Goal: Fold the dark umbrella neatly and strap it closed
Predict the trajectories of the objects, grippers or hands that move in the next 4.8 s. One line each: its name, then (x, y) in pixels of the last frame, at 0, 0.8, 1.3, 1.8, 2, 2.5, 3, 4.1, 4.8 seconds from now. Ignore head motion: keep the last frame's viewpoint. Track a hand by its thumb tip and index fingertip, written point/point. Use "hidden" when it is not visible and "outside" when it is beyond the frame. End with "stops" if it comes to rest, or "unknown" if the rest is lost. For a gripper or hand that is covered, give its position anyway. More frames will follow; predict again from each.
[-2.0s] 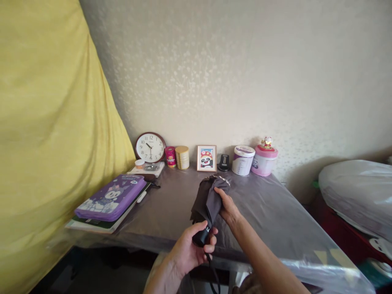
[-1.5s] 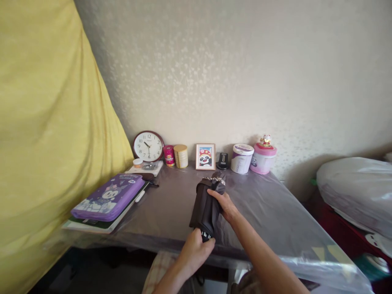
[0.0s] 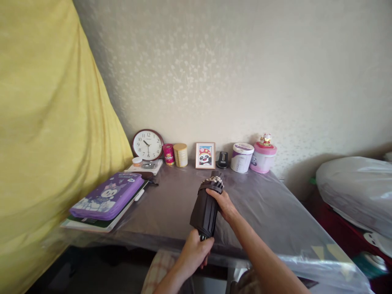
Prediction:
dark folding umbrella: (205, 211) (208, 212) (210, 212) (211, 214) (205, 216) (202, 211) (195, 207) (198, 207) (197, 205)
left hand: (215, 239)/(210, 245) (213, 241)/(208, 233) (215, 241)/(211, 238) (208, 228)/(212, 229) (200, 213)/(213, 220) (205, 213)/(205, 206) (201, 208)/(198, 200) (204, 211)/(197, 192) (201, 211)/(197, 193)
right hand: (207, 190)/(207, 187) (210, 190)/(210, 188) (213, 187)/(210, 189) (211, 187)/(208, 190) (207, 189)/(202, 193) (208, 187)/(204, 185) (209, 187)/(207, 194) (204, 196)/(207, 195) (207, 193)/(203, 194)

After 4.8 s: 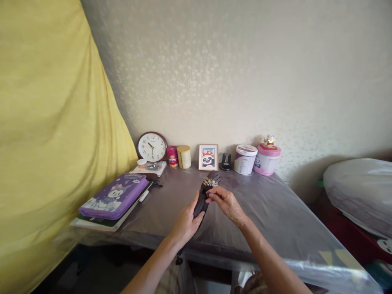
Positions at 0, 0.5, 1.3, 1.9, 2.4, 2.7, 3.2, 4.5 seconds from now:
dark folding umbrella: (200, 206) (202, 209) (210, 215) (211, 213) (209, 214) (209, 215) (209, 215) (198, 211)
left hand: (205, 212)/(200, 194) (202, 217)/(200, 195) (213, 222)/(213, 222) (206, 218)/(212, 236) (205, 223)/(203, 235) (208, 228)/(206, 231) (214, 238)/(199, 214) (199, 230)/(190, 210)
right hand: (210, 194)/(206, 195) (208, 196)/(207, 196) (218, 182)/(219, 185) (216, 186)/(219, 183) (223, 187)/(221, 193) (218, 190)/(218, 193) (213, 192)/(220, 189) (208, 194)/(211, 198)

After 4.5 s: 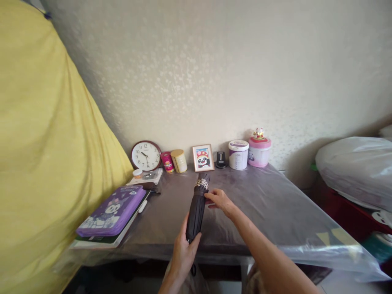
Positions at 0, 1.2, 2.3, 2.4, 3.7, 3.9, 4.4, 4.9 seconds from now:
dark folding umbrella: (196, 212) (197, 202) (206, 205) (205, 205) (197, 183) (198, 182) (197, 187) (194, 210)
left hand: (198, 231)/(188, 213) (199, 218)/(196, 214) (207, 231)/(203, 233) (204, 232)/(201, 234) (175, 185)/(175, 192) (177, 187)/(178, 195) (181, 194)/(178, 201) (167, 192)/(172, 194)
right hand: (204, 194)/(208, 197) (209, 187)/(211, 192) (213, 180)/(210, 182) (212, 181)/(209, 183) (222, 186)/(222, 184) (220, 191)/(220, 189) (220, 190)/(217, 190) (230, 189)/(227, 187)

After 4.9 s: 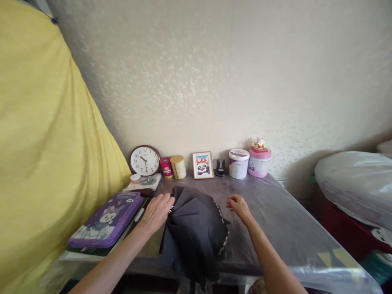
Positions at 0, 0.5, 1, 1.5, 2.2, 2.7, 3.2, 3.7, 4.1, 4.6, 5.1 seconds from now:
dark folding umbrella: (194, 225) (197, 218) (197, 205) (202, 224) (214, 233) (212, 232) (202, 227) (205, 226) (206, 227) (214, 224) (231, 229)
left hand: (166, 204)/(171, 206) (169, 220)/(168, 220) (177, 216)/(176, 223) (193, 246)/(193, 255) (199, 243)/(200, 253) (192, 262)/(192, 239) (190, 263)/(192, 244) (194, 256)/(191, 243) (192, 254)/(188, 231) (197, 244)/(200, 220) (199, 235)/(200, 236)
right hand: (230, 201)/(227, 199) (227, 197)/(225, 199) (226, 192)/(222, 202) (224, 195)/(221, 193) (237, 214)/(241, 217) (244, 246)/(243, 242) (211, 188)/(206, 179) (224, 201)/(222, 201) (227, 202)/(226, 202) (243, 187)/(239, 188) (252, 191)/(247, 195)

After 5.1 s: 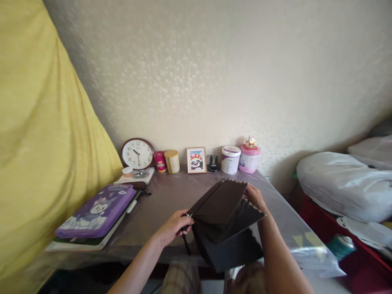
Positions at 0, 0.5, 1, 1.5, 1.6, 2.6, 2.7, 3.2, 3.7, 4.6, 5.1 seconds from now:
dark folding umbrella: (220, 216) (202, 216) (202, 219) (203, 219) (203, 219) (199, 214) (198, 212) (195, 212) (194, 214) (198, 215) (201, 215)
left hand: (192, 221)/(192, 223) (179, 223)/(179, 222) (176, 225)/(179, 218) (177, 228)/(178, 224) (177, 228)/(178, 224) (178, 200)/(177, 213) (177, 199)/(177, 211) (175, 198)/(177, 207) (173, 200)/(175, 204) (184, 213)/(189, 209) (184, 208)/(187, 213)
right hand: (241, 183)/(237, 187) (225, 200)/(219, 197) (228, 215)/(214, 206) (229, 212)/(216, 208) (227, 210)/(217, 208) (209, 185)/(205, 179) (209, 186)/(205, 182) (206, 238)/(195, 219) (207, 222)/(202, 225) (213, 198)/(210, 198) (207, 186)/(208, 185)

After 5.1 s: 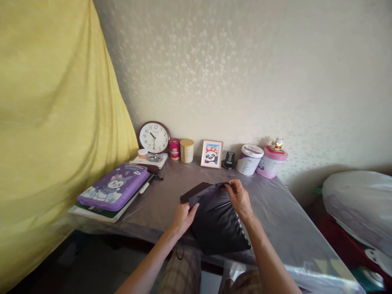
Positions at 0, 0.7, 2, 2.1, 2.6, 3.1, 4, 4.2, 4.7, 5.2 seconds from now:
dark folding umbrella: (216, 214) (207, 208) (207, 212) (208, 212) (208, 211) (214, 215) (205, 208) stops
left hand: (198, 203)/(200, 208) (190, 196)/(191, 201) (188, 204)/(190, 207) (187, 203)/(189, 205) (199, 217)/(204, 210) (197, 211)/(198, 219) (188, 198)/(188, 203) (187, 198)/(188, 203) (190, 203)/(191, 199) (191, 208)/(192, 203)
right hand: (227, 185)/(227, 185) (214, 190)/(214, 176) (221, 232)/(218, 233) (219, 225)/(217, 227) (210, 212)/(211, 216) (235, 192)/(232, 192) (210, 192)/(210, 178) (205, 194)/(201, 186) (209, 196)/(207, 194) (219, 241)/(213, 223)

